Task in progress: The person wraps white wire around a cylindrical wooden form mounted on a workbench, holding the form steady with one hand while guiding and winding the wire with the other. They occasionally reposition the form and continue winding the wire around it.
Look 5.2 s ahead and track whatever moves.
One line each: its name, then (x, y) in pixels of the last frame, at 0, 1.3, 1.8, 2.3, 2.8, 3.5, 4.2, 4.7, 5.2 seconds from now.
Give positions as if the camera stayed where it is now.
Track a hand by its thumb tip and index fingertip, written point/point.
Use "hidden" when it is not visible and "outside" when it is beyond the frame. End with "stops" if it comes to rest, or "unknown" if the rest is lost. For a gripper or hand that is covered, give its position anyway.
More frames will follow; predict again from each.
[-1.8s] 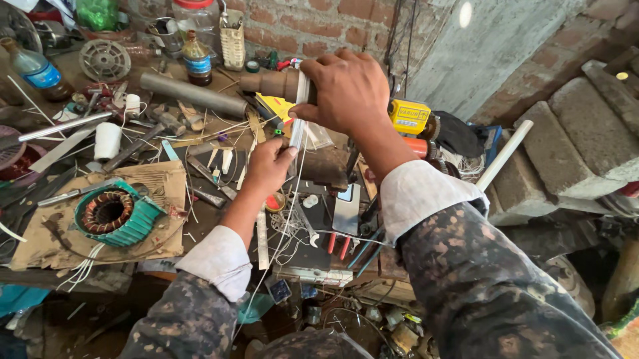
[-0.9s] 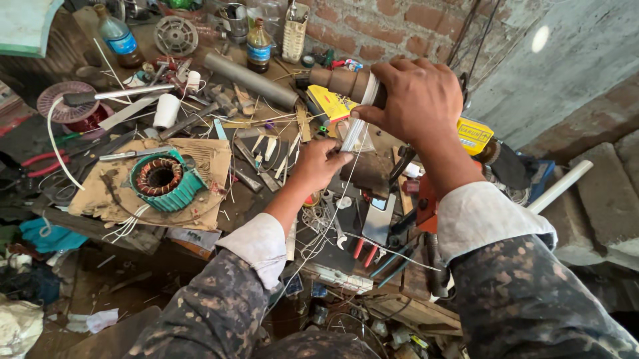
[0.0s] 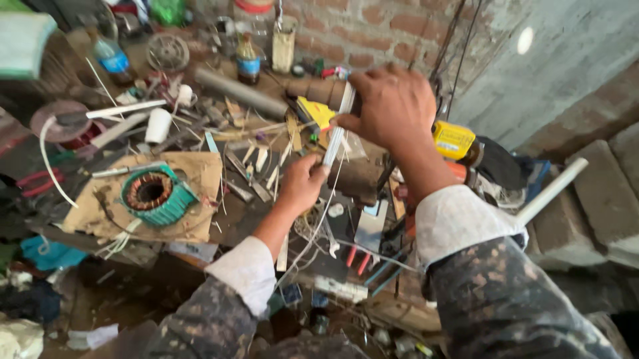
white wire coil: (336, 140) (323, 141) (334, 150) (315, 149) (312, 143) (321, 144) (331, 138) stops
stepped cylindrical wooden form: (334, 95) (323, 93) (334, 100) (317, 101) (317, 96) (323, 95) (331, 93) stops
left hand: (332, 163)/(327, 161) (312, 168)/(306, 165) (319, 180)/(312, 177) (307, 178)/(305, 171) (307, 176)/(299, 167) (315, 176)/(311, 173) (323, 168)/(320, 167) (326, 173)/(321, 168) (327, 172)/(321, 171)
right hand: (336, 127)/(352, 85) (323, 121)/(338, 77) (334, 130)/(353, 86) (320, 124)/(339, 84) (316, 123)/(335, 84) (324, 126)/(338, 72) (329, 121)/(349, 84) stops

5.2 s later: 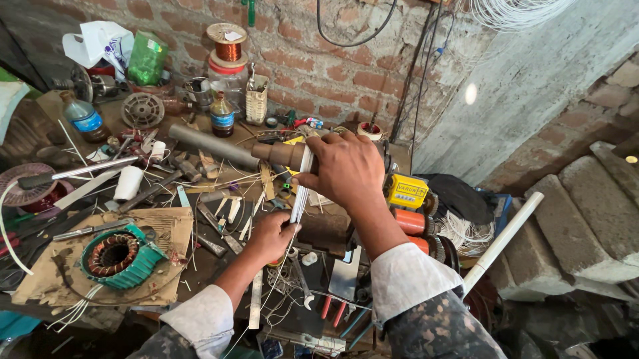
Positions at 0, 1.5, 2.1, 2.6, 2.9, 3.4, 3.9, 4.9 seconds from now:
left hand: (302, 225)/(297, 224) (300, 223)/(295, 214) (300, 213)/(295, 206) (300, 214)/(296, 209) (299, 212)/(297, 204) (298, 211)/(298, 203) (300, 211)/(296, 203) (297, 211)/(293, 207)

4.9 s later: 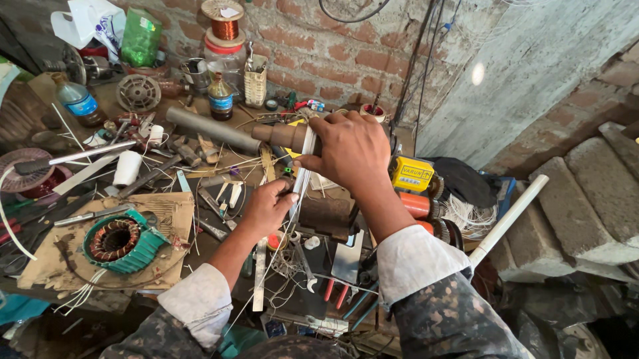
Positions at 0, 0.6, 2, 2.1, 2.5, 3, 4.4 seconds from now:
left hand: (299, 194)/(295, 191) (297, 195)/(295, 191) (301, 198)/(299, 199) (302, 201)/(300, 203) (303, 209)/(302, 208) stops

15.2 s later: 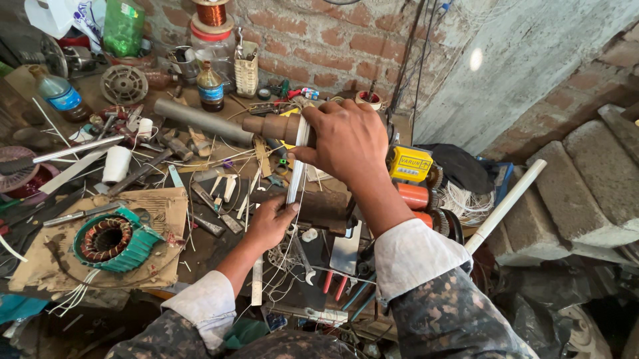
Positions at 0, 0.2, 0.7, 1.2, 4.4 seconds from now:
white wire coil: (298, 172) (298, 171) (298, 171) (298, 171) (278, 169)
left hand: (301, 203)/(300, 197) (302, 202)/(300, 197) (302, 202)/(300, 197) (302, 203)/(300, 197) (289, 205)/(289, 207)

